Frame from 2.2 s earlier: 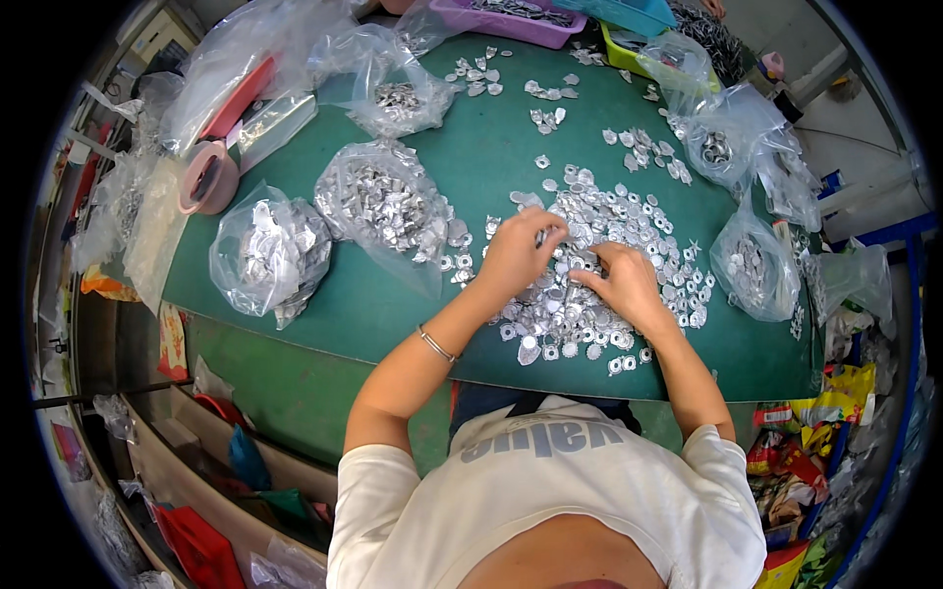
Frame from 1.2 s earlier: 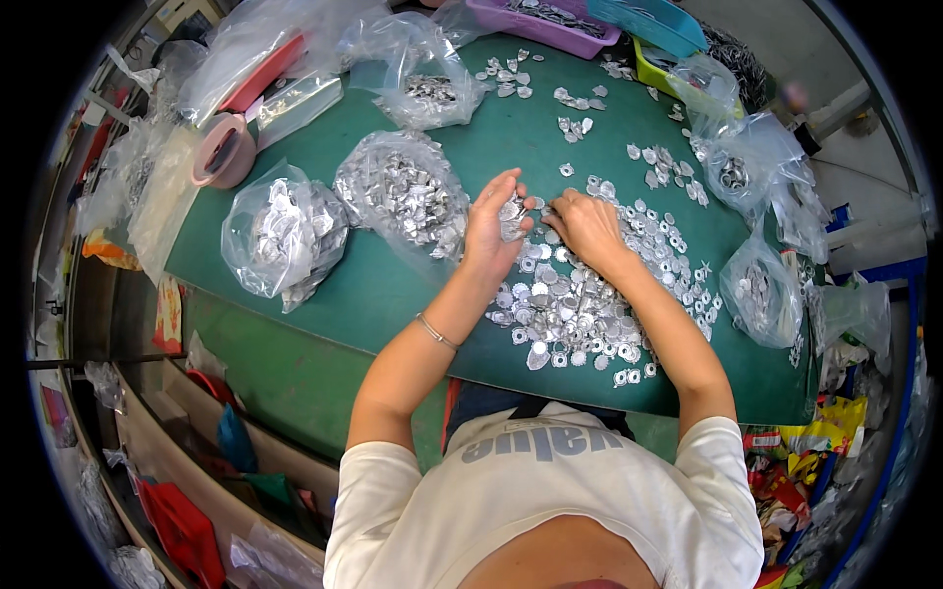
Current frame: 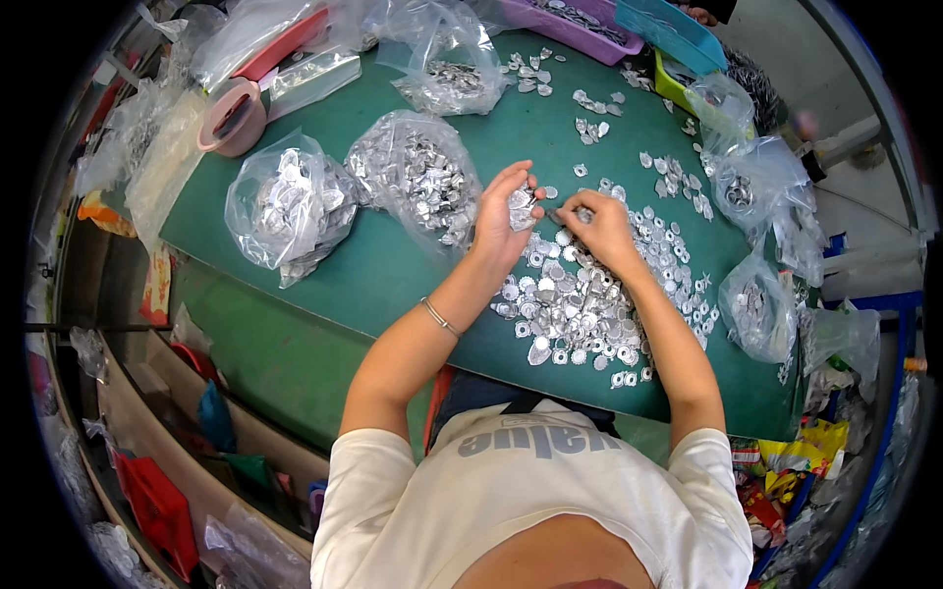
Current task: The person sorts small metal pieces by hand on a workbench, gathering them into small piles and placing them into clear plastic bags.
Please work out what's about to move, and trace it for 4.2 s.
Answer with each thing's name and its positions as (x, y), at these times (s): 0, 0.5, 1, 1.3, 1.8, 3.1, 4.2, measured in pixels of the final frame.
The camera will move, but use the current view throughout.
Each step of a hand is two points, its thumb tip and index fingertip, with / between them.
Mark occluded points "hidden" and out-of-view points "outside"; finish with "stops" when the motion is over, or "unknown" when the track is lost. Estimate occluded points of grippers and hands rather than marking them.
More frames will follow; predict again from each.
large pile of silver metal pieces: (592, 292) (592, 292) (592, 292) (592, 292) (592, 292) (627, 283) (627, 298)
handful of silver metal pieces: (522, 208) (525, 210) (559, 232) (562, 246) (466, 240) hidden hidden
left hand: (523, 172)/(527, 163) (527, 175)/(532, 167) (566, 183)/(592, 217) (571, 187)/(594, 199) (454, 199)/(474, 192) (560, 339)/(579, 310) (557, 320)/(556, 300)
right hand: (560, 213)/(567, 206) (581, 224)/(587, 207) (626, 199)/(615, 187) (581, 218)/(570, 201) (615, 291)/(602, 264) (610, 352)/(616, 332) (684, 294)/(671, 296)

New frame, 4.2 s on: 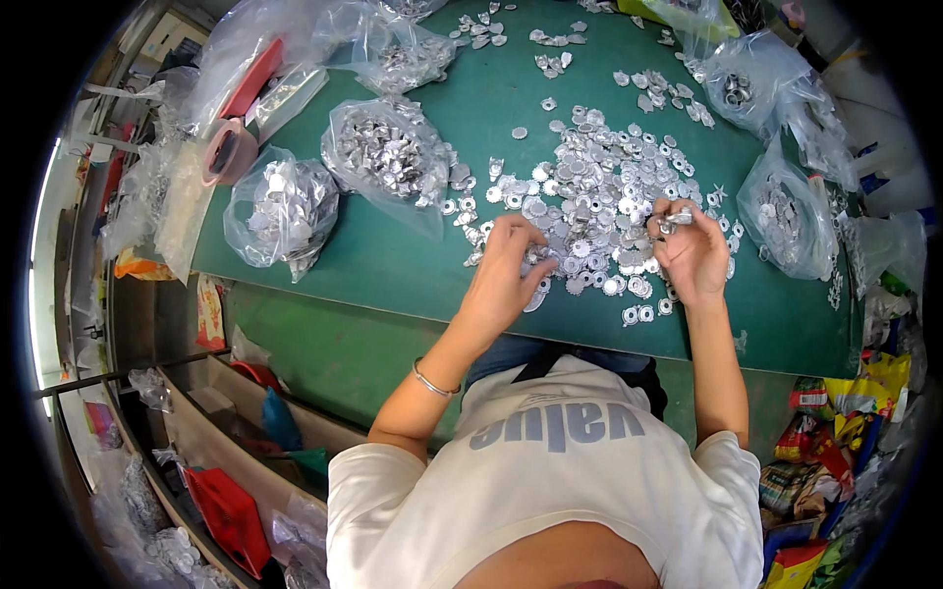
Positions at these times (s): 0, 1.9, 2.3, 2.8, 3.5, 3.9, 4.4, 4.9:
handful of silver metal pieces: (536, 256) (502, 260) (474, 256) (490, 262) (514, 271) (511, 272) (516, 266) (532, 262)
left hand: (548, 260)/(539, 239) (509, 262)/(497, 247) (474, 233)/(490, 234) (550, 296)/(544, 273) (542, 270)/(536, 262) (505, 236)/(528, 235) (502, 231)/(544, 222) (524, 224)/(551, 217)
right hand: (686, 207)/(672, 212) (617, 204)/(603, 199) (639, 161)/(624, 159) (609, 170)/(609, 158) (582, 192)/(590, 177) (602, 161)/(585, 160) (572, 194)/(569, 186) (532, 280)/(525, 246)

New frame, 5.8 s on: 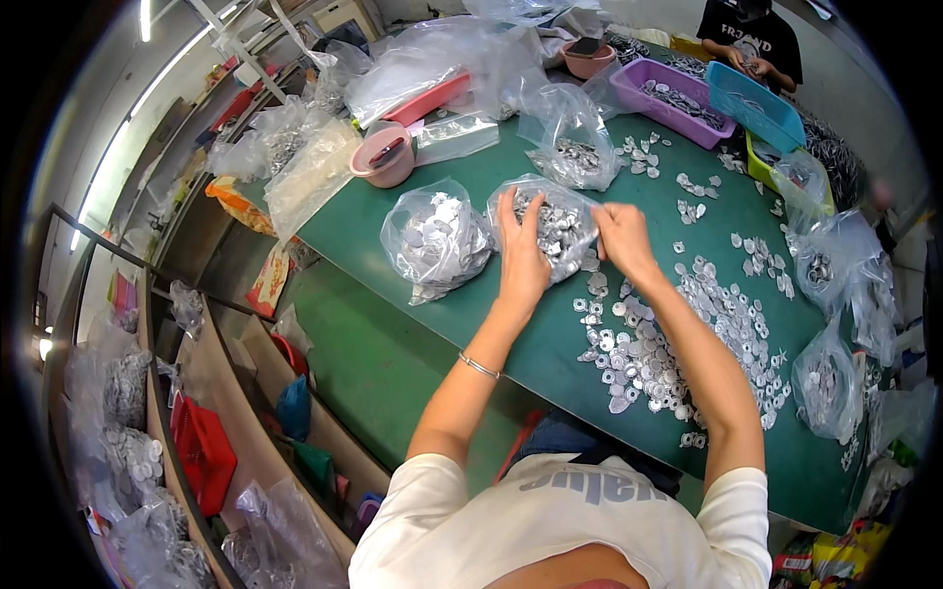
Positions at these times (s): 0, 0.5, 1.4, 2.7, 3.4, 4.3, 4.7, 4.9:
clear plastic bag of metal pieces: (551, 227) (532, 201) (525, 197) (549, 216) stops
large pile of silver metal pieces: (670, 346) (670, 346) (670, 346) (685, 350) (696, 347) (714, 353) stops
handful of flat silver metal pieces: hidden hidden hidden hidden hidden hidden (662, 385) (643, 388)
left hand: (525, 239)/(537, 192) (480, 174)/(480, 166) (468, 141)/(466, 144) (625, 293)/(618, 268) (657, 355)/(667, 332) (664, 394)/(672, 384) (669, 368)/(677, 369) (660, 368)/(675, 375)
right hand: (590, 207)/(593, 232) (579, 149)/(583, 178) (569, 267)/(573, 244) (706, 327)/(712, 298) (689, 365)/(694, 345) (746, 400)/(755, 393) (738, 376)/(744, 362) (750, 382)/(754, 373)

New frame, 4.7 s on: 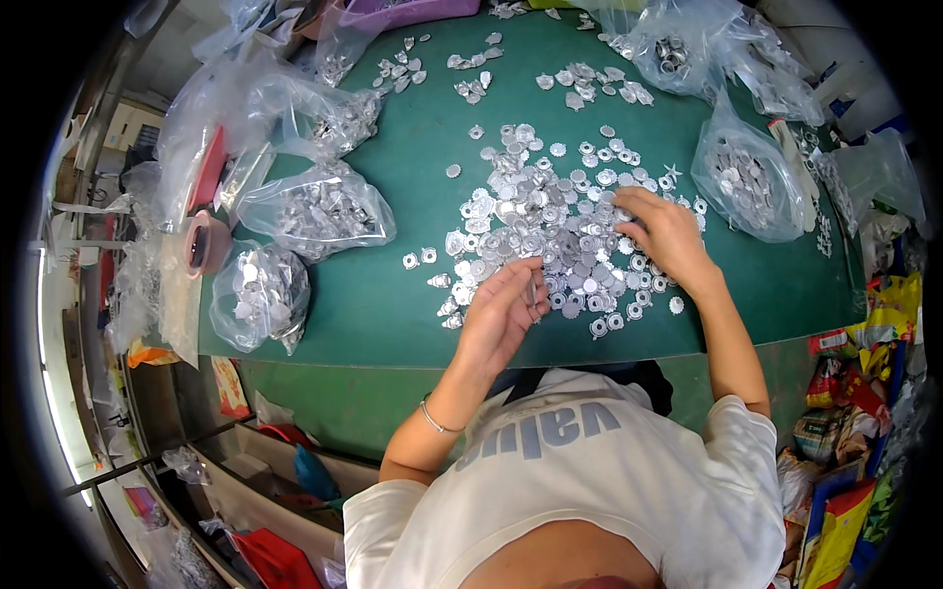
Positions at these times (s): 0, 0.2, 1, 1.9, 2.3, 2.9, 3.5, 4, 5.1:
handful of flat silver metal pieces: (529, 292) (507, 308) (475, 216) (548, 181) (534, 185) (542, 200) (575, 211) (550, 196) (514, 198)
left hand: (524, 271)/(537, 264) (511, 278)/(538, 272) (495, 226)/(478, 215) (538, 153)/(553, 149) (527, 154)/(541, 143) (535, 165)/(556, 170) (573, 172)/(596, 179) (550, 163)/(566, 170) (494, 166)/(498, 155)
right hand: (625, 225)/(624, 205) (640, 225)/(641, 213) (541, 158)/(528, 132) (577, 88)/(585, 73) (584, 142)/(581, 140) (607, 186)/(607, 169) (610, 135)/(614, 129) (597, 118)/(593, 99) (582, 162)/(575, 135)

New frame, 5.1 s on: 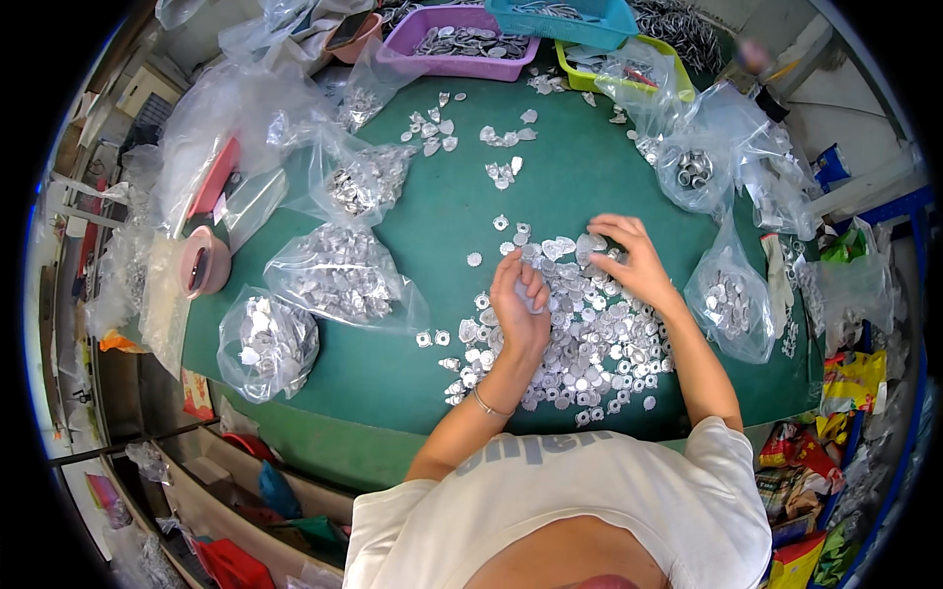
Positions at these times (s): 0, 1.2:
left hand: (514, 260)/(518, 249) (565, 279)/(559, 261)

